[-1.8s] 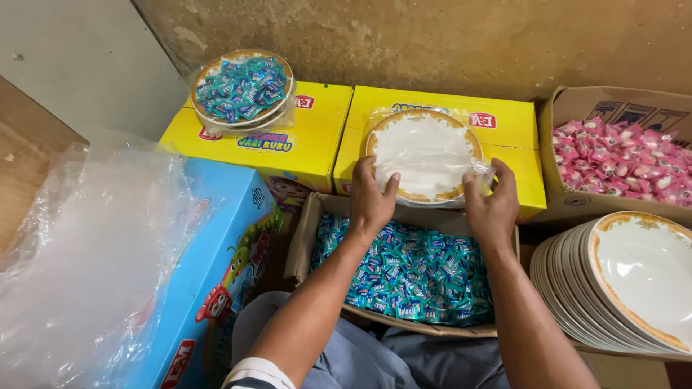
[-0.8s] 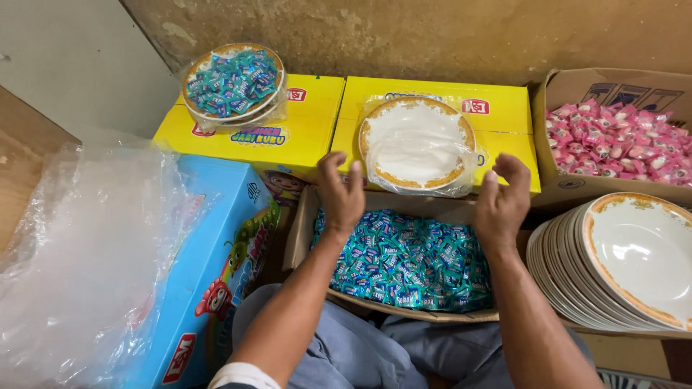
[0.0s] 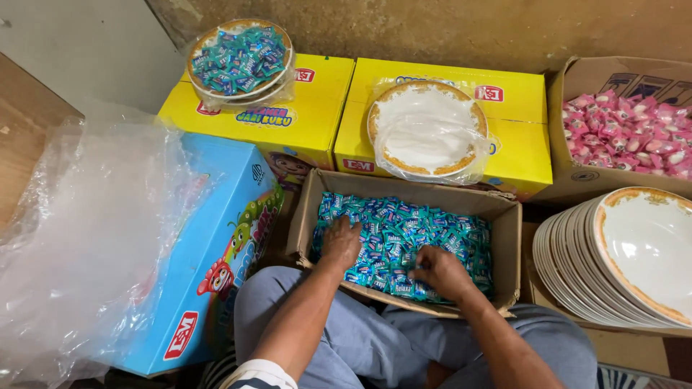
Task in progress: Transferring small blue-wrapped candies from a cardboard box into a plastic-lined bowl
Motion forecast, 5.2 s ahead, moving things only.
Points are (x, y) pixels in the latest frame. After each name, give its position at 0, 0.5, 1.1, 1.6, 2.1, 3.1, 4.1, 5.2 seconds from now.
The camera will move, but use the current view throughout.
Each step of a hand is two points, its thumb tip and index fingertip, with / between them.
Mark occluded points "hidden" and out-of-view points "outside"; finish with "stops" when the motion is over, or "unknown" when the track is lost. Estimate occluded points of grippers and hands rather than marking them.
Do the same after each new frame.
handful of blue-wrapped candies: hidden hidden hidden (452, 241) (452, 252) (466, 247) (456, 265) (443, 144)
handful of blue-wrapped candies: hidden hidden hidden hidden (358, 217) hidden (370, 231) (413, 144)
left hand: (358, 240)/(357, 228) (359, 234)/(357, 226) (352, 214)/(357, 204) (362, 267)/(370, 259) (363, 229)/(375, 211) (362, 247)/(373, 251) (369, 224)/(372, 213) (365, 213)/(369, 204)
right hand: (413, 276)/(418, 263) (450, 248)/(450, 240) (428, 265)/(438, 264) (467, 227)/(459, 235) (452, 241)/(454, 241) (490, 227)/(459, 226) (460, 247)/(451, 242) (455, 233)/(450, 233)

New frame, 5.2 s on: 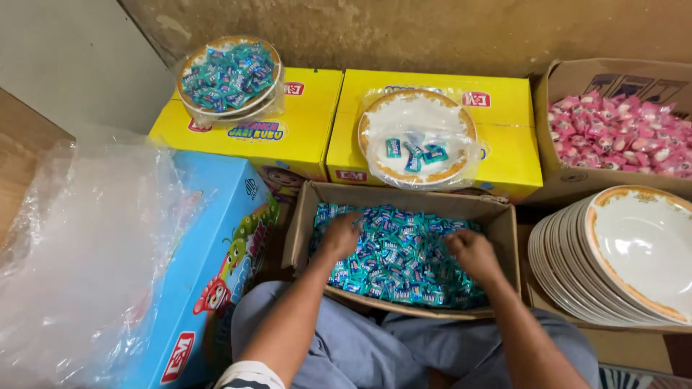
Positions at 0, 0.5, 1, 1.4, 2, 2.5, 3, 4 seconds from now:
handful of blue-wrapped candies: hidden hidden hidden (445, 255) (463, 242) (460, 246) (461, 251) (448, 235)
handful of blue-wrapped candies: hidden hidden hidden hidden hidden (348, 233) (361, 231) (398, 225)
left hand: (360, 223)/(363, 215) (362, 252)/(363, 242) (345, 232)/(343, 203) (360, 238)/(354, 231) (352, 240)/(354, 245) (340, 208)/(353, 209) (356, 262)/(365, 254) (386, 191)/(402, 216)
right hand: (449, 239)/(445, 240) (442, 258)/(447, 249) (448, 270)/(443, 259) (436, 264)/(448, 256) (477, 234)/(470, 233) (493, 228)/(461, 227) (494, 228)/(458, 232) (453, 217)/(440, 219)

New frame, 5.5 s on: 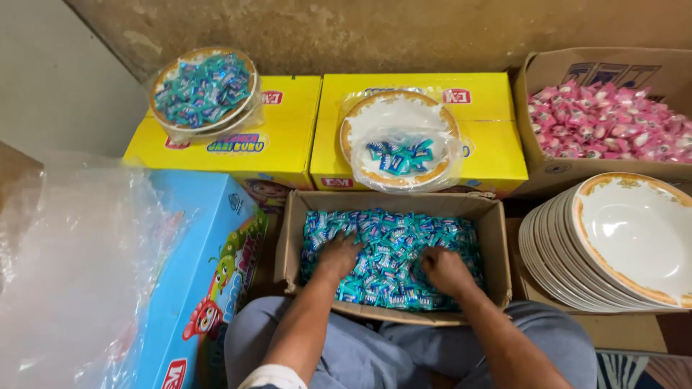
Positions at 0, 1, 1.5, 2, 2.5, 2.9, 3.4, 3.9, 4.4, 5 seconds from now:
handful of blue-wrapped candies: hidden hidden (450, 243) (447, 248) (445, 253) (442, 257) (438, 258) (433, 259) (446, 228) (413, 149)
handful of blue-wrapped candies: hidden hidden hidden (339, 226) (346, 230) (352, 233) (359, 236) (364, 236) (373, 222) (379, 149)
left hand: (353, 253)/(363, 246) (332, 226)/(333, 227) (333, 256)/(337, 253) (347, 227)/(344, 230) (331, 224)/(338, 214) (363, 276)/(367, 268) (365, 240)/(361, 241) (365, 241)/(372, 247) (373, 221)/(380, 207) (359, 118)/(367, 124)
right hand: (424, 261)/(422, 260) (419, 273)/(418, 265) (444, 241)/(448, 233) (434, 252)/(438, 251) (421, 269)/(429, 268) (450, 233)/(432, 242) (417, 261)/(416, 250) (424, 253)/(425, 263) (476, 204)/(438, 205) (452, 107)/(431, 122)

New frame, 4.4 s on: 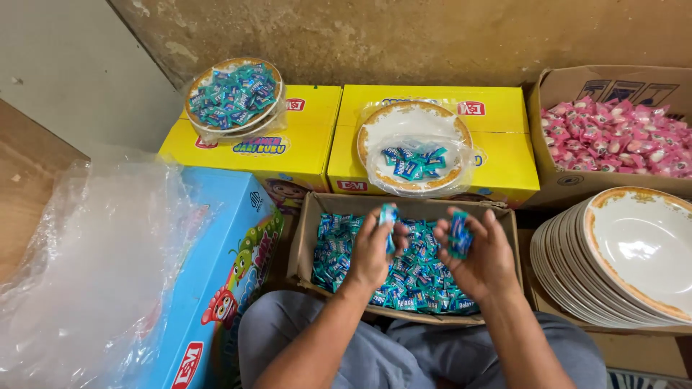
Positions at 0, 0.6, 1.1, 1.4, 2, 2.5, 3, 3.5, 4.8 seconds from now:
handful of blue-wrapped candies: (460, 233) (429, 156) hidden hidden hidden hidden hidden hidden hidden
handful of blue-wrapped candies: (388, 224) (397, 155) hidden hidden hidden hidden hidden hidden hidden
handful of blue-wrapped candies: hidden hidden hidden hidden (344, 233) (356, 244) (369, 256) (341, 237) (348, 243)
left hand: (389, 223)/(396, 210) (380, 125)/(387, 131) (375, 216)/(380, 228) (388, 272)/(390, 279) (341, 226)/(336, 220) (376, 255)/(368, 246) (376, 259)/(375, 255) (339, 221)/(342, 220) (345, 224)/(355, 228)
right hand: (489, 211)/(452, 211) (469, 117)/(448, 132) (451, 229)/(447, 235) (434, 265)/(434, 263) (425, 286)/(410, 275) (416, 271)/(434, 277) (451, 258)/(442, 250) (427, 286)/(425, 287) (431, 281)/(431, 278)

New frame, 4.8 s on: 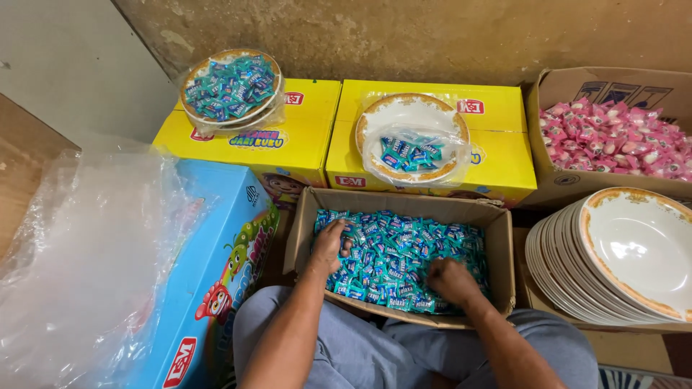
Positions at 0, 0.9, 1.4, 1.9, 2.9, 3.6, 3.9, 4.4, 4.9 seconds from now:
handful of blue-wrapped candies: hidden (440, 212) (427, 147) hidden hidden hidden hidden hidden hidden
handful of blue-wrapped candies: (345, 240) (377, 202) (400, 145) hidden hidden hidden hidden hidden hidden
left hand: (342, 221)/(352, 225) (356, 172)/(374, 182) (373, 107)/(374, 108) (369, 214)/(370, 218) (369, 234)/(370, 217) (364, 258)/(360, 242) (358, 267)/(362, 267) (357, 239)/(351, 220) (335, 216)/(336, 214)
right hand: (427, 279)/(426, 276) (488, 185)/(441, 188) (484, 107)/(451, 124) (460, 216)/(449, 227) (437, 277)/(435, 271) (446, 249)/(455, 250) (456, 244)/(456, 243) (460, 263)/(456, 242) (434, 277)/(433, 273)

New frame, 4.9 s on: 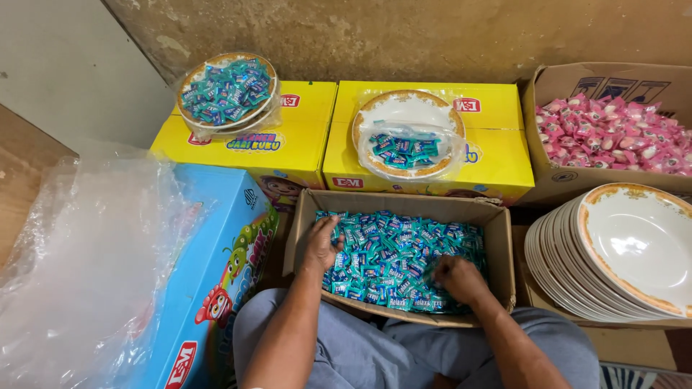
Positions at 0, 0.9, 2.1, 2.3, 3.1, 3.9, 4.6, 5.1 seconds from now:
handful of blue-wrapped candies: (454, 254) (454, 253) (452, 240) (439, 230) hidden hidden hidden hidden
handful of blue-wrapped candies: (336, 234) (358, 237) (360, 240) (376, 223) (407, 153) hidden hidden hidden
left hand: (336, 219)/(337, 217) (366, 239)/(363, 220) (349, 216)/(360, 221) (360, 197)/(376, 202) (353, 147)/(384, 158) (371, 251)/(366, 247) (381, 258)/(393, 249) (383, 258)/(373, 259)
right hand: (436, 278)/(435, 274) (458, 257)/(457, 250) (480, 220)/(455, 222) (459, 205)/(438, 208) (467, 166)/(440, 162) (435, 267)/(432, 255) (420, 282)/(432, 278) (430, 272)/(424, 257)

